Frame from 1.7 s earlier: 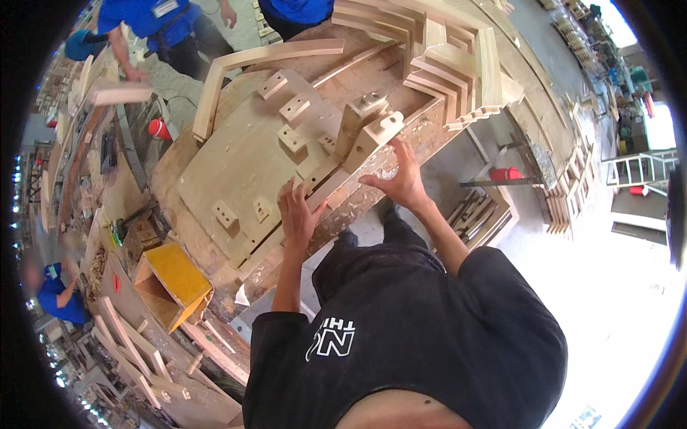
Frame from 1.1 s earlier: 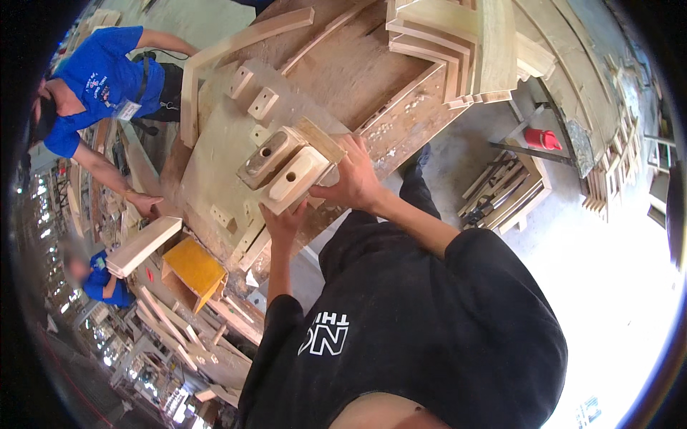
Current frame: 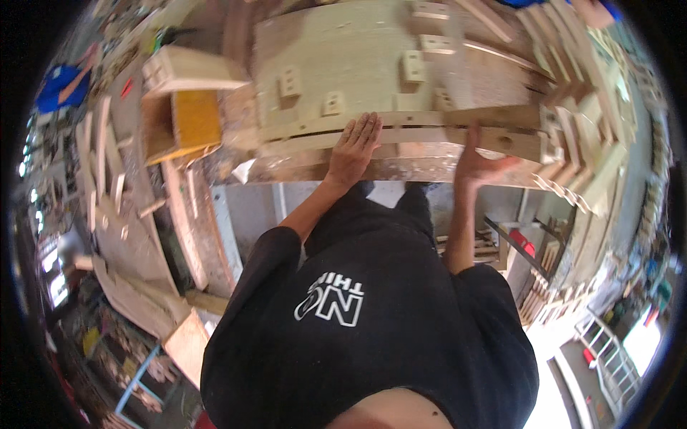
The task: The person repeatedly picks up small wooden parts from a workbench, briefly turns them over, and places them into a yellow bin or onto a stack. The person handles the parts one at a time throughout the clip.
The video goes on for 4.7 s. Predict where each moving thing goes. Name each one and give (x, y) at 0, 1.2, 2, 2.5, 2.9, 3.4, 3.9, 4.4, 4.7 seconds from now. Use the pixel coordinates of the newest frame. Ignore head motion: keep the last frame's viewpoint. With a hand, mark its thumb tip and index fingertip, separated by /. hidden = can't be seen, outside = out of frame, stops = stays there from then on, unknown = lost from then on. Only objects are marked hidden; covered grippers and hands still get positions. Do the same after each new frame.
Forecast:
L-shaped wooden frame piece: (427, 136) (425, 133) (430, 164) (331, 301) outside (276, 428) (278, 390) (272, 356) (280, 343)
left hand: (373, 145)/(379, 120) (288, 152)/(257, 140) (372, 169)/(375, 143) (295, 326)/(237, 346) (251, 419)/outside (293, 413)/(286, 428) (379, 372)/(382, 372) (370, 376)/(373, 375) (372, 376)/(376, 375)
right hand: (474, 123)/(517, 136) (452, 123)/(490, 130) (479, 237)/(448, 219) (479, 252)/(406, 243) (313, 381)/(287, 365) (294, 409)/(289, 393) (296, 370)/(295, 366) (295, 345)/(296, 337) (302, 328)/(299, 325)

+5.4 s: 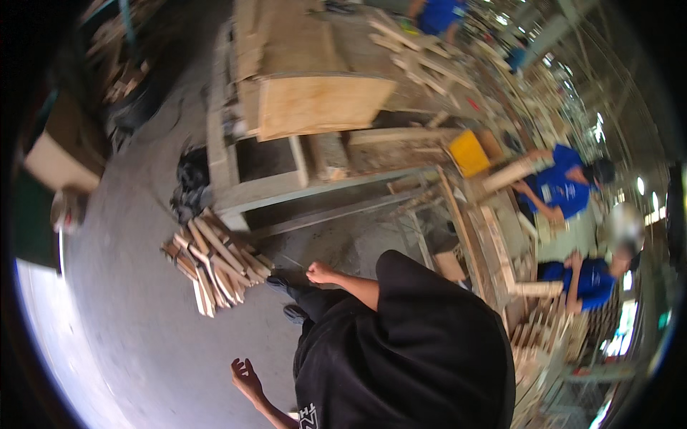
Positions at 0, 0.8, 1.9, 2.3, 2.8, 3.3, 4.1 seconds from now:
left hand: (245, 359)/(237, 357) (416, 281)/(412, 270) (482, 227)/(477, 223) (457, 215)/(451, 212) (447, 233)/(441, 230) (438, 229)/(436, 224) (440, 228)/(437, 223)
right hand: (305, 273)/(311, 279) (419, 283)/(417, 285) (445, 273)/(441, 272) (435, 280)/(431, 283) (422, 293)/(418, 296) (420, 282)/(415, 285) (420, 281)/(418, 283)

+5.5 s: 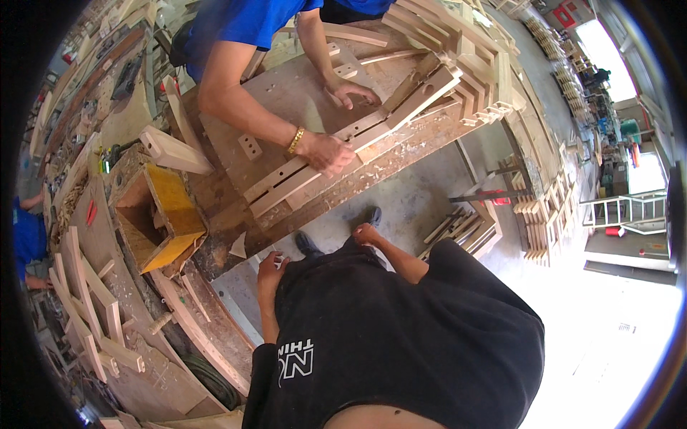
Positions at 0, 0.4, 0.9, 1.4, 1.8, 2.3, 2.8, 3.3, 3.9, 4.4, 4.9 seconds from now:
left hand: (289, 257)/(281, 252) (287, 256)/(278, 252) (287, 255)/(279, 251) (283, 255)/(282, 247) (296, 247)/(299, 239) (277, 235)/(283, 237) (253, 245)/(272, 240) stops
right hand: (350, 234)/(353, 232) (347, 232)/(350, 234) (351, 230)/(352, 234) (353, 232)/(356, 233) (361, 223)/(363, 222) (433, 161)/(423, 167) (443, 136)/(444, 142) (447, 139)/(448, 144) (443, 141)/(445, 143) (443, 136)/(443, 142) (443, 131)/(444, 139)

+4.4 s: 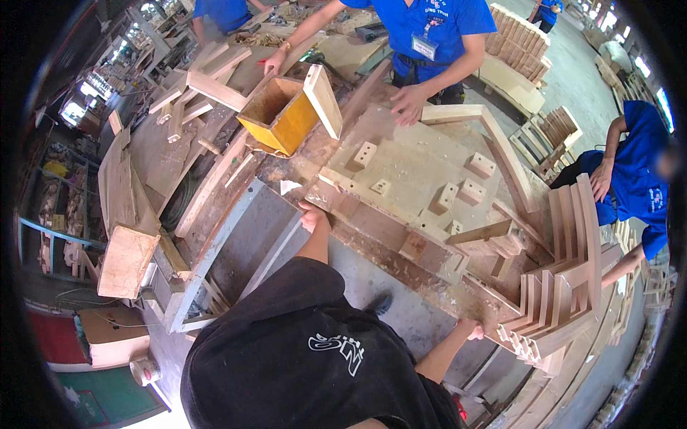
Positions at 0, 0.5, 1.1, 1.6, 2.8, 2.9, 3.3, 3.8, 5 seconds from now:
right hand: (482, 322)/(478, 327) (487, 319)/(481, 326) (480, 319)/(476, 328) (479, 317)/(475, 328) (483, 334)/(471, 324) (483, 333)/(470, 324) (478, 335)/(469, 322) stops

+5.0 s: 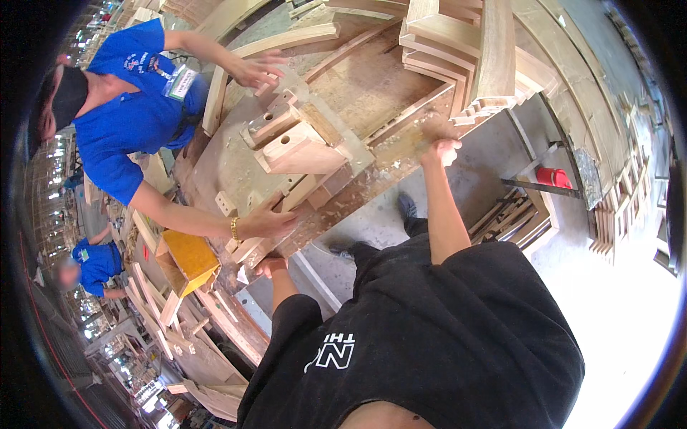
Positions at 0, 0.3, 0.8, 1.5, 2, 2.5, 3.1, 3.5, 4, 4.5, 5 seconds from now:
right hand: (460, 144)/(443, 144) (460, 144)/(443, 144) (456, 143)/(442, 145) (449, 136)/(455, 142) stops

